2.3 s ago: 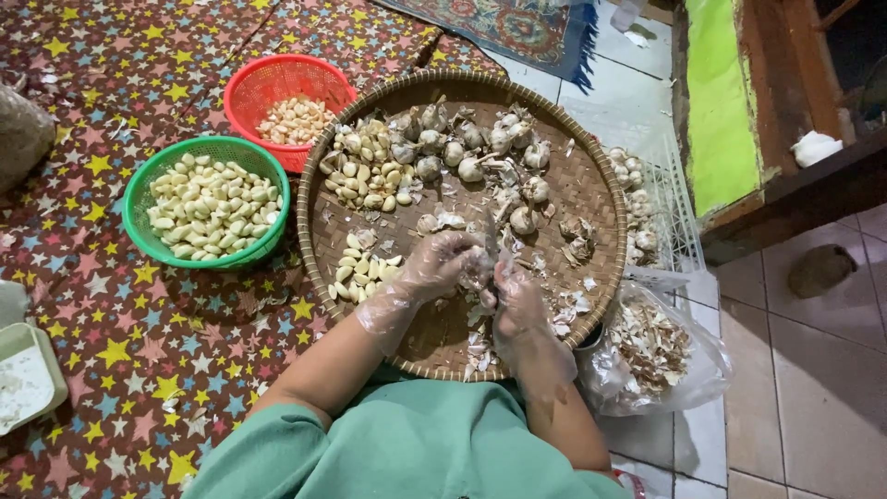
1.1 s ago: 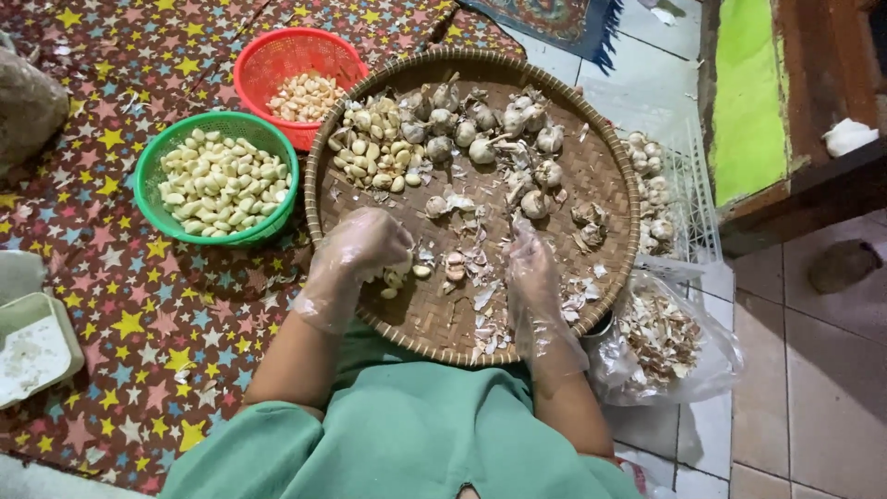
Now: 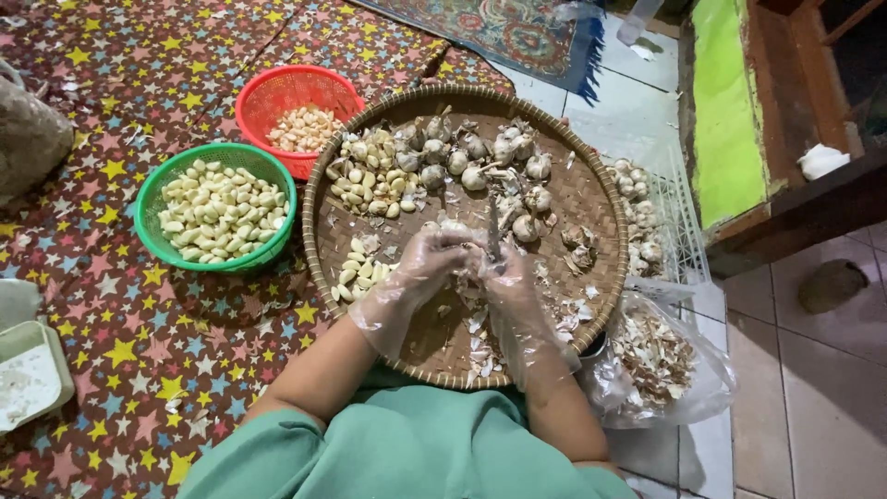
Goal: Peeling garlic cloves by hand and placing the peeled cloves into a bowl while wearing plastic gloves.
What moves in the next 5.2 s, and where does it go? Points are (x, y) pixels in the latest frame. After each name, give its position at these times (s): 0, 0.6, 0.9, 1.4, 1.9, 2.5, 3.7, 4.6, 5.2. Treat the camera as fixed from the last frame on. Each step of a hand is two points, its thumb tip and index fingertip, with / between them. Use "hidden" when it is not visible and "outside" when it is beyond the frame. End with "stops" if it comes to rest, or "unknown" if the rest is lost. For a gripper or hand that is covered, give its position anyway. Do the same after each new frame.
small kitchen knife: (493, 233) (501, 243) (490, 252) (498, 256) (510, 247) (476, 264) (512, 245) (479, 255) (525, 250)
garlic clove: (474, 251) (471, 259) (471, 263) (473, 265) (473, 259) hidden (468, 265) (472, 274) (416, 292)
left hand: (472, 255)/(478, 236) (475, 276)/(484, 259) (474, 271)/(484, 259) (479, 269)/(480, 272) (481, 266)/(490, 262) (473, 257)/(489, 271) (455, 263)/(474, 247) (483, 256)/(489, 280) (484, 268)/(500, 238)
right hand: (476, 265)/(481, 249) (478, 260)/(479, 262) (476, 262)/(482, 268) (490, 274)/(490, 252) (483, 271)/(479, 276) (468, 276)/(461, 266) (484, 265)/(495, 271) (469, 273)/(473, 267) (500, 258)/(495, 251)

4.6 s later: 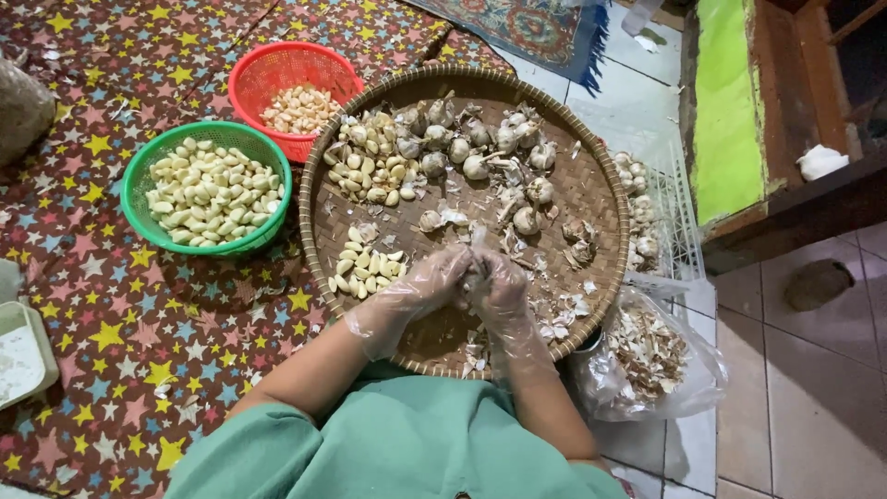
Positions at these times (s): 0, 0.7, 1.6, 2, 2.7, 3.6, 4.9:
small kitchen knife: (478, 247) (525, 243) (509, 238) (517, 245) (507, 245) (519, 252) (459, 254)
garlic clove: (471, 266) (414, 283) hidden hidden hidden hidden hidden
left hand: (484, 249)/(489, 273) (484, 260)/(501, 230) (482, 265)/(487, 261) (489, 280)/(495, 260) (485, 256)/(487, 254) (478, 266)/(483, 259) (465, 261)/(482, 255)
right hand: (467, 264)/(471, 259) (499, 250)/(494, 244) (478, 257)/(482, 257) (499, 260)/(496, 261) (470, 259)/(481, 263) (476, 261)/(487, 256) (469, 273)/(468, 253)

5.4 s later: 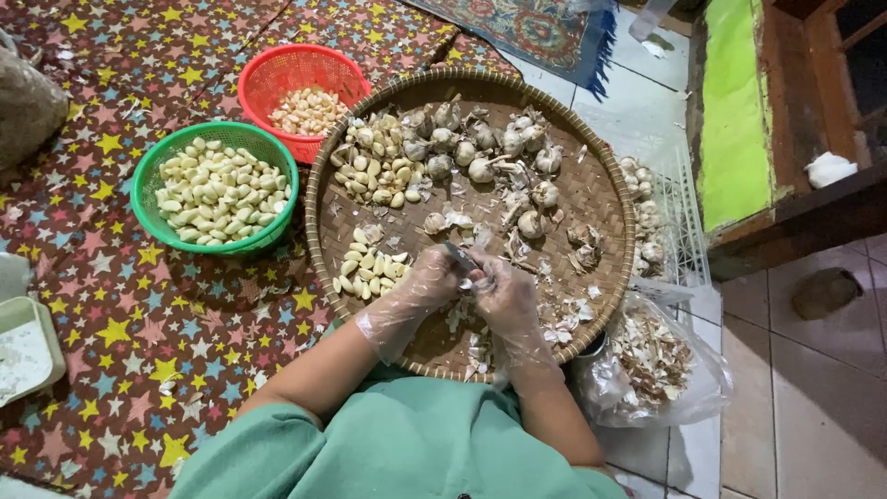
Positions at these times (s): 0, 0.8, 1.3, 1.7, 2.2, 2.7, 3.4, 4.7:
small kitchen knife: (464, 259) (470, 253) (479, 252) (475, 249) (491, 250) (481, 254) (500, 245) (472, 254)
pinkish garlic clove: (462, 268) (466, 262) (470, 255) (468, 258) (473, 252) (474, 257) (478, 249) (466, 256)
left hand: (465, 264)/(476, 263) (473, 258)/(482, 262) (475, 258)/(479, 250) (475, 262)/(477, 251) (478, 253)/(473, 248) (480, 258)/(480, 249) (485, 261)/(481, 242) (489, 270)/(486, 255)
right hand: (469, 270)/(471, 257) (477, 272)/(471, 256) (492, 264)/(474, 265) (478, 272)/(475, 258) (508, 254)/(493, 265) (483, 272)/(476, 267) (509, 261)/(493, 261) (475, 270)/(480, 257)

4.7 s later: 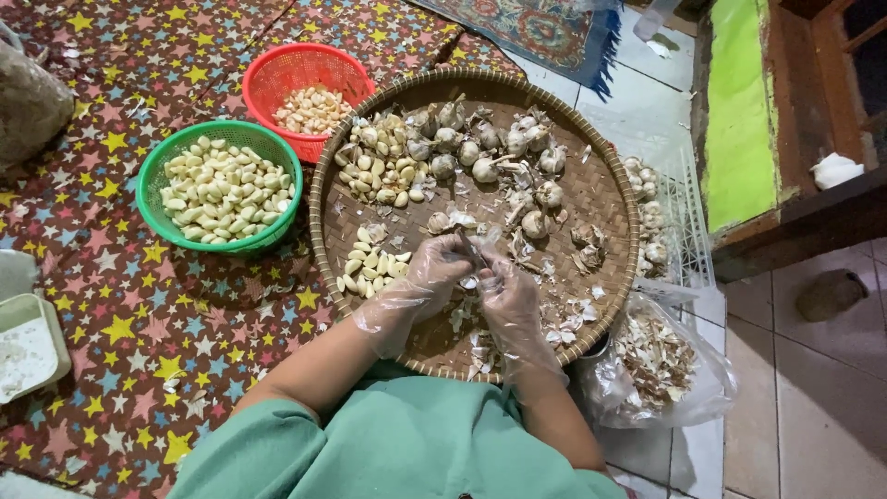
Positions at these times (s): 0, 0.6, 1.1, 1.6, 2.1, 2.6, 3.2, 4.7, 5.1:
small kitchen knife: (474, 252) (494, 246) (498, 245) (481, 249) (489, 247) (484, 250) (501, 245) (474, 268) (483, 259)
pinkish garlic clove: (467, 254) (482, 253) (484, 252) (474, 254) (477, 254) (475, 251) (484, 245) (467, 258) (472, 259)
left hand: (491, 268)/(488, 253) (487, 262)/(490, 240) (487, 259)/(483, 242) (473, 258)/(479, 247) (474, 258)/(488, 245) (481, 258)/(482, 244) (476, 241)/(484, 232) (464, 263)/(478, 236) (471, 250)/(474, 235)
right hand: (476, 268)/(481, 255) (511, 255)/(507, 267) (500, 259)/(505, 278) (490, 268)/(485, 253) (498, 262)/(487, 264) (490, 264)/(477, 263) (513, 259)/(501, 257) (472, 287)/(475, 277) (482, 277)/(481, 267)

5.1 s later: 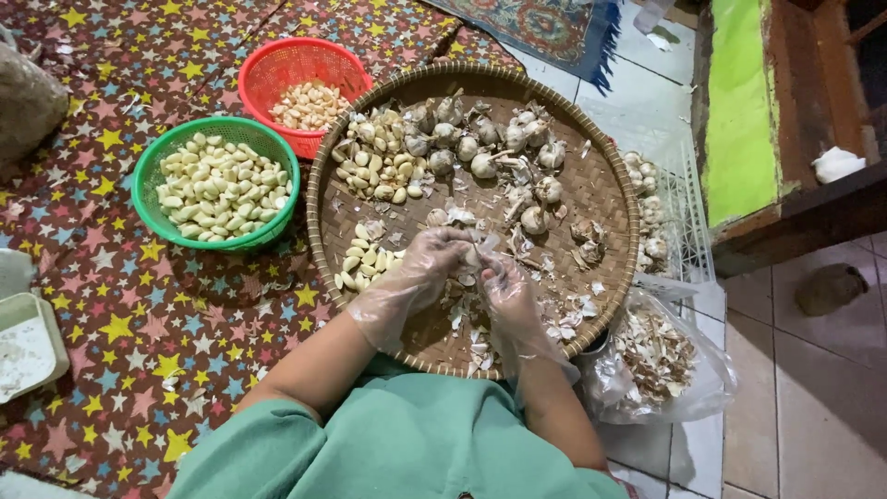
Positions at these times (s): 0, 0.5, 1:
right hand: (480, 274)/(479, 265) (503, 258)/(487, 247) (473, 274)/(476, 268)

